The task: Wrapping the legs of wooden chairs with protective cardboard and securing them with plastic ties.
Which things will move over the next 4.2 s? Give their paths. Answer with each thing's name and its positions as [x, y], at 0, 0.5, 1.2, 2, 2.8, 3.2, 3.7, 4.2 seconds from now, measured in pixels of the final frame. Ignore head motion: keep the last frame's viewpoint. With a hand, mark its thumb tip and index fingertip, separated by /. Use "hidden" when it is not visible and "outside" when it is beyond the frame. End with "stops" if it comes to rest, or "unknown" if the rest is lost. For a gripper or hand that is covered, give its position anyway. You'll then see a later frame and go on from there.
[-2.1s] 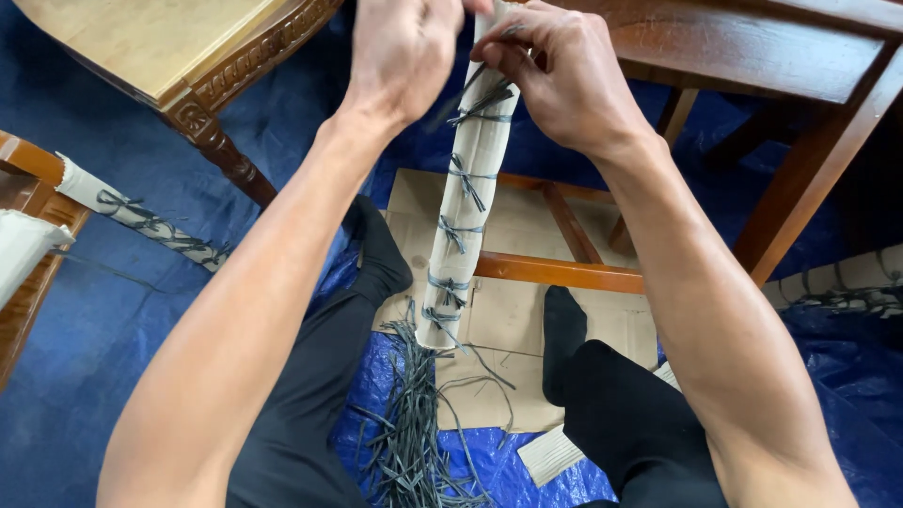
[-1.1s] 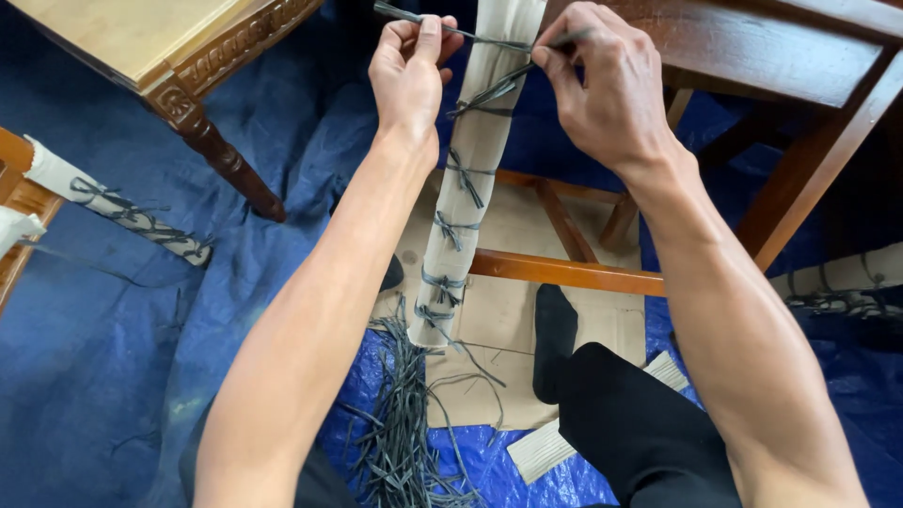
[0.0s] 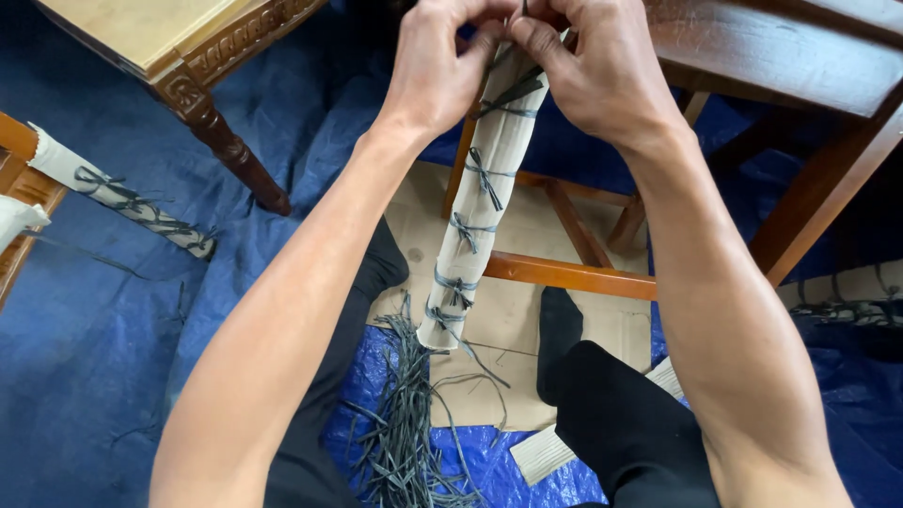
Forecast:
dark grey plastic tie: [514, 28] [517, 40] [526, 36] [515, 32] [560, 96] hidden hidden hidden
left hand: [498, 10]/[499, 1] [508, 33]/[505, 15] [503, 28]/[495, 9] [485, 13]/[482, 16] [349, 299]/[346, 290] [397, 403]/[397, 393] [404, 429]/[404, 421] [388, 432]/[394, 418]
right hand: [520, 24]/[521, 18] [528, 30]/[528, 11] [523, 23]/[531, 12] [536, 35]/[546, 32] [602, 91]/[611, 85] [634, 409]/[616, 394] [567, 476]/[581, 451] outside

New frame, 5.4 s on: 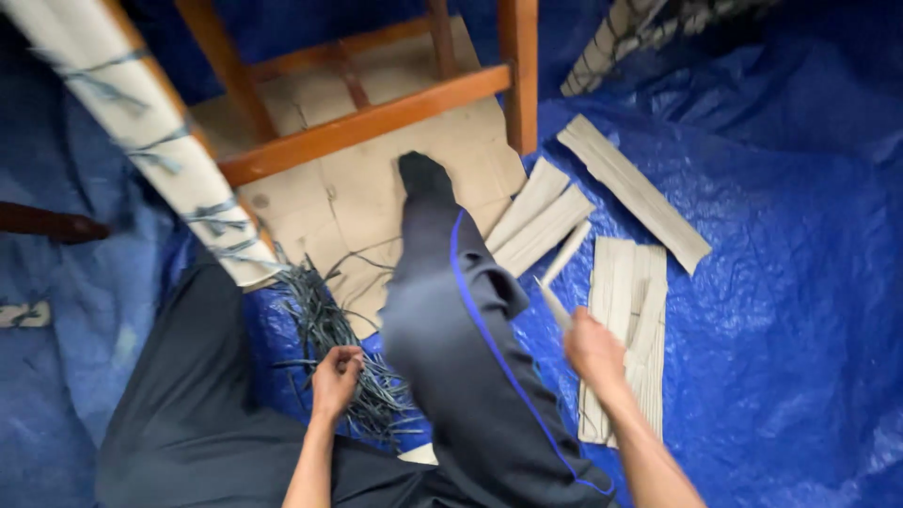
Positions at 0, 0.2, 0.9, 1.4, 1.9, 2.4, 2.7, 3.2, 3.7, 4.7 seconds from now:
creased cardboard strip with a tab: [555, 299] [606, 269] [426, 196] [425, 180] [364, 121] [344, 109] [340, 104] [340, 102] [339, 106] [345, 101]
left hand: [356, 358]/[357, 351] [363, 360]/[361, 352] [227, 254]/[274, 212] [382, 240]/[337, 180] [292, 200]/[281, 172] [244, 121]/[259, 102] [266, 120]/[258, 110] [266, 112]/[266, 89] [296, 144]/[282, 100] [279, 327]/[280, 316]
right hand: [574, 329]/[578, 319] [643, 294]/[646, 280] [543, 162]/[530, 138] [443, 159]/[448, 142] [428, 81]/[434, 81] [419, 53]/[415, 45] [395, 103]/[392, 68] [400, 102]/[389, 63] [404, 105]/[400, 63] [343, 161]/[354, 154]

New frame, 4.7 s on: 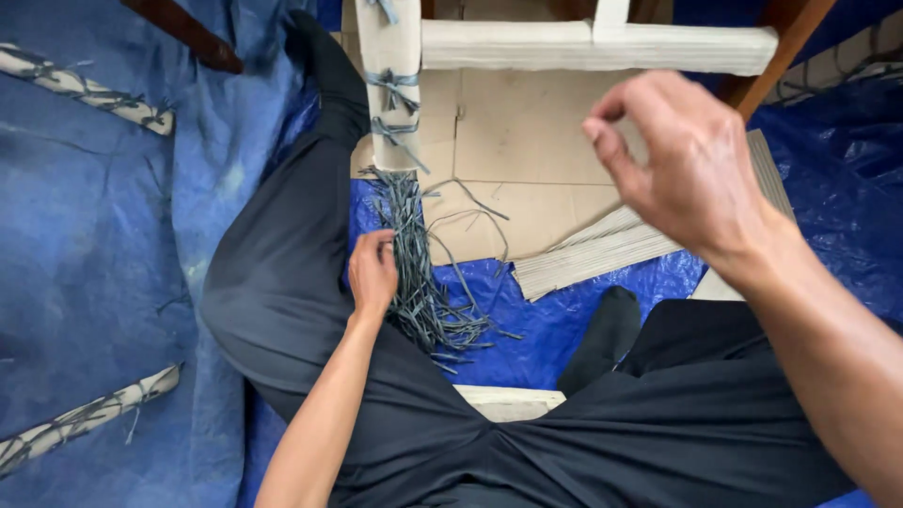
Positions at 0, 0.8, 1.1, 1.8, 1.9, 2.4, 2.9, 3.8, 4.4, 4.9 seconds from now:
creased cardboard strip with a tab: [593, 47] [593, 47] [593, 47] [614, 26] [615, 29] [608, 42] [596, 47] [622, 28] [643, 24] [643, 24]
dark grey plastic tie: hidden [389, 232] [479, 200] [542, 135] [551, 116] [540, 126] [525, 127] [561, 15] [579, 20] [555, 45]
left hand: [389, 245]/[393, 235] [390, 231]/[383, 230] [481, 218]/[478, 217] [562, 53]/[571, 7] [569, 62]/[572, 15] [551, 65]/[555, 26] [563, 14]/[538, 25] outside [575, 34]/[577, 21] [565, 9]/[544, 4]
right hand: [596, 123]/[614, 119] [600, 154]/[615, 145] [554, 178]/[547, 169] [543, 150]/[535, 155] [556, 116]/[544, 121] [578, 43]/[549, 74] [559, 49]/[527, 77] [550, 67]/[526, 95] outside [594, 30]/[570, 70]

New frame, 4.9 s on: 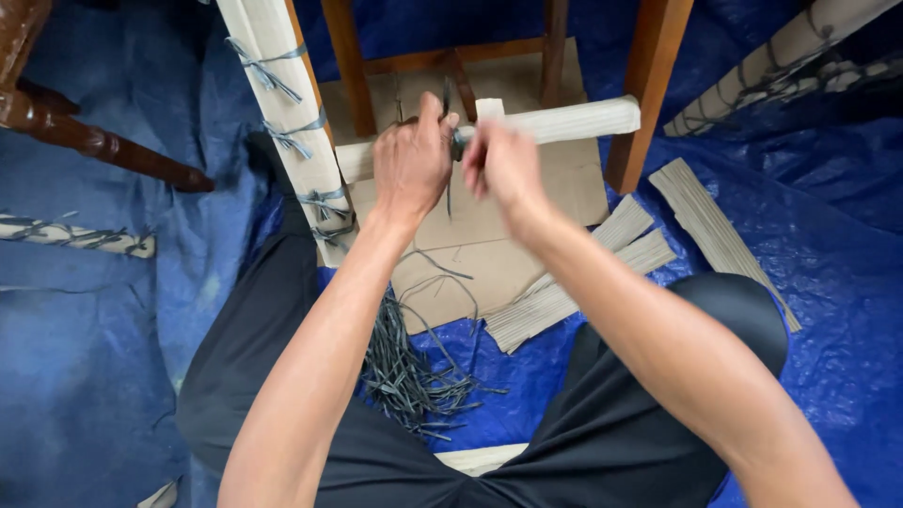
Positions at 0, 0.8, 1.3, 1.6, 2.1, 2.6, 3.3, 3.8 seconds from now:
dark grey plastic tie: [454, 143] [453, 146] [451, 147] [450, 141] [464, 130] [458, 120] [448, 138] [452, 125]
left hand: [454, 116]/[436, 115] [445, 108]/[429, 116] [439, 100]/[423, 107] [450, 100]/[433, 110] [466, 129]/[466, 118] [460, 110]/[454, 110] [413, 65]/[414, 78] [453, 108]/[452, 102]
right hand: [484, 125]/[473, 159] [453, 172]/[441, 192] [462, 185]/[457, 198] [478, 148]/[479, 155] [465, 97]/[474, 101] [458, 130]/[465, 132] [458, 151]/[459, 149] [452, 122]/[450, 121]

